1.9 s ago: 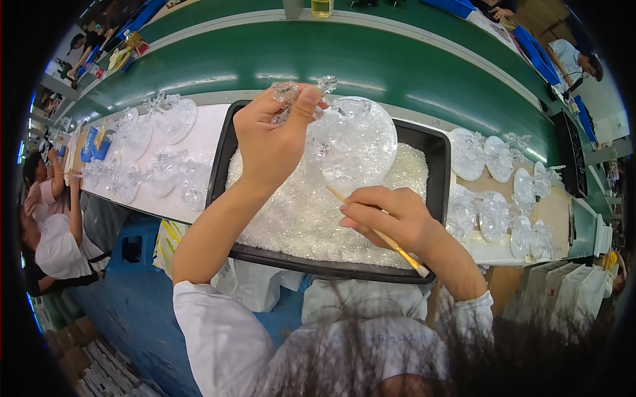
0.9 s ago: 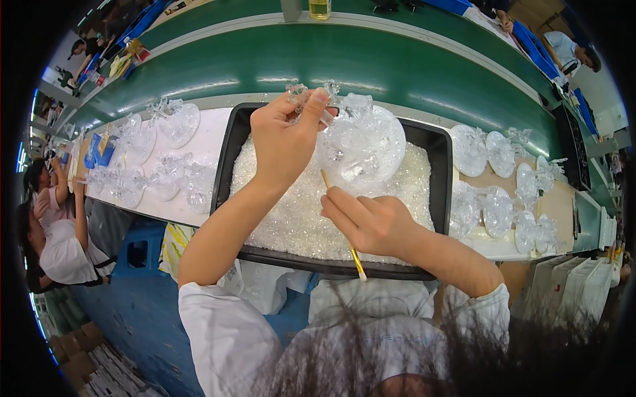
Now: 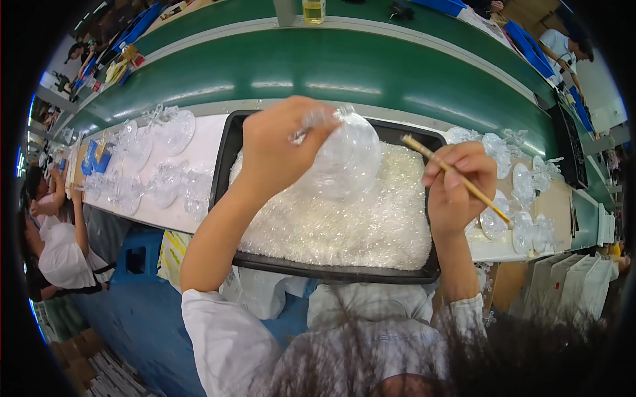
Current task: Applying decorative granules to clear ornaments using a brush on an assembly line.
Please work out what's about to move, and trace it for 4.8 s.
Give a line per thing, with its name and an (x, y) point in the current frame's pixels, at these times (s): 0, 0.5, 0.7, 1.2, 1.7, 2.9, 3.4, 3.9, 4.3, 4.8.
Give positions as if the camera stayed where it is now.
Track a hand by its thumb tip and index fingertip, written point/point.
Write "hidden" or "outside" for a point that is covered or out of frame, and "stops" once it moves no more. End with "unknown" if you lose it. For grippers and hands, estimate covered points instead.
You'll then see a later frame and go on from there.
clear ornament with round base: (340, 151) (343, 193) (338, 193) (337, 194) (335, 196) (344, 197) (343, 197) (346, 201) stops
wooden paintbrush with gold ferrule: (458, 178) (412, 175) (410, 179) (410, 192) (395, 188) (432, 195) (418, 187) (411, 179) (408, 191) (413, 194)
left hand: (325, 123)/(326, 118) (352, 245)/(367, 235) (351, 247)/(367, 237) (349, 256)/(365, 240) (355, 257)/(364, 242) (352, 256)/(371, 245) (349, 256)/(370, 244) (351, 259)/(366, 249) (356, 252)/(369, 243) (350, 253)/(368, 242)
right hand: (446, 172)/(455, 165) (380, 172)/(383, 168) (378, 177)/(381, 172) (378, 187)/(380, 183) (368, 188)/(367, 184) (404, 186)/(404, 186) (390, 183)/(389, 181) (391, 169)/(382, 167) (386, 186)/(384, 184) (392, 189)/(388, 187)

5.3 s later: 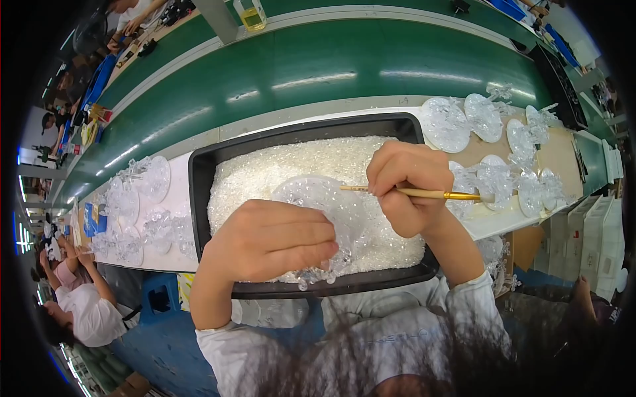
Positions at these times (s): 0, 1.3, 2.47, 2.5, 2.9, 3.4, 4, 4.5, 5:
clear ornament with round base: (320, 210) (308, 203) (292, 188) (292, 188) (300, 204) (300, 210) (301, 210) (297, 204) (289, 195)
wooden paintbrush with gold ferrule: (415, 193) (422, 196) (387, 153) (384, 153) (402, 143) (395, 164) (397, 169) (406, 171) (414, 179)
left hand: (323, 261)/(326, 244) (291, 210)/(281, 195) (276, 187)/(272, 170) (276, 188)/(274, 172) (285, 213)/(284, 197) (286, 224)/(289, 204) (286, 226)/(290, 205) (285, 213)/(280, 196) (275, 199)/(267, 176)
right hand: (388, 186)/(383, 189) (391, 187)/(388, 189) (369, 143)/(368, 110) (365, 143)/(368, 108) (390, 137)/(352, 142) (353, 172)/(345, 169) (360, 181)/(355, 182) (368, 186)/(360, 190) (370, 194)/(360, 198)

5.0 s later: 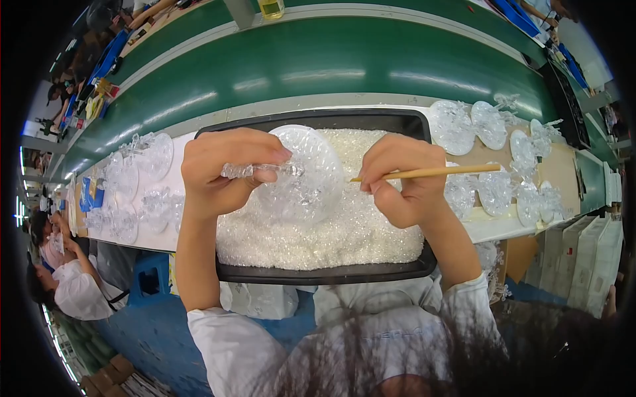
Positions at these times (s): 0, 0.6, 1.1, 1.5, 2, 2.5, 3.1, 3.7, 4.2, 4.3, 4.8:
clear ornament with round base: (299, 176) (297, 163) (291, 156) (292, 152) (293, 148) (295, 144) (298, 154) (299, 155) (294, 153) (296, 153) (291, 151)
wooden paintbrush with gold ferrule: (421, 173) (418, 179) (423, 181) (403, 204) (409, 186) (404, 201) (320, 247) (332, 258) (347, 262) (344, 257) (370, 239)
left hand: (285, 177)/(278, 155) (273, 151)/(268, 132) (259, 122)/(256, 116) (252, 111)/(253, 111) (247, 112)/(247, 103) (246, 106)/(248, 103) (263, 111)/(260, 103) (269, 114)/(262, 105) (265, 112)/(259, 104) (266, 112)/(260, 103) (260, 111)/(254, 103)
right hand: (378, 184)/(368, 186) (376, 192)/(364, 195) (373, 191)/(362, 194) (367, 200)/(354, 203) (372, 183)/(360, 184) (359, 201)/(349, 202) (316, 230)/(298, 224) (323, 234)/(311, 226) (326, 235)/(322, 228) (327, 234)/(325, 228) (343, 213)/(336, 211)

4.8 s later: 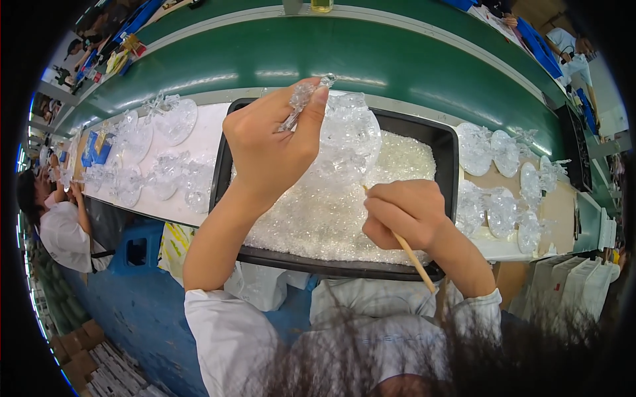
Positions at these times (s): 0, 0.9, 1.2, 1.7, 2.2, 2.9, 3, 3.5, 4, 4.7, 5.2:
clear ornament with round base: (341, 136) (342, 135) (351, 137) (365, 145) (353, 121) (549, 190) (588, 214) (562, 214) (557, 218) stops
wooden paintbrush with gold ferrule: (397, 236) (410, 213) (455, 169) (441, 161) (424, 170) (527, 268) (527, 294) (488, 341) (539, 327) (523, 287) (430, 278)
left hand: (320, 91)/(314, 81) (315, 90)/(311, 80) (346, 157)/(348, 142) (343, 157)/(349, 114) (342, 155)/(332, 86) (510, 178)/(548, 184) (565, 185)/(587, 197) (560, 202)/(566, 204) (557, 199)/(558, 207) (526, 223)/(530, 219) (113, 173)/(107, 152)
right hand: (374, 208)/(371, 204) (388, 194)/(384, 193) (432, 140)/(419, 123) (403, 132)/(384, 123) (395, 138)/(382, 127) (535, 244)/(531, 233) (534, 275)/(530, 264) (501, 326)/(507, 313) (550, 315)/(559, 309) (533, 277)/(542, 270) (415, 260)/(412, 257)

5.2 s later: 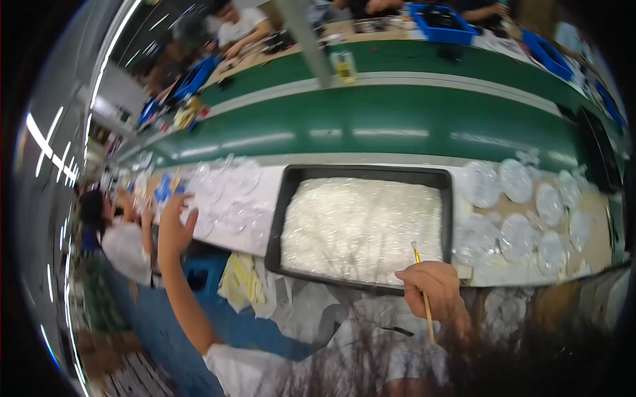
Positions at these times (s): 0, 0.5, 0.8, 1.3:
wooden paintbrush with gold ferrule: (423, 293) (420, 285) (415, 289) (403, 292)
left hand: (192, 215)/(187, 200) (245, 223)/(255, 201) (249, 219)/(252, 212) (188, 185)/(184, 179)
right hand: (413, 280)/(404, 275) (409, 271)/(399, 264) (403, 278)/(394, 272) (389, 261)/(383, 248)

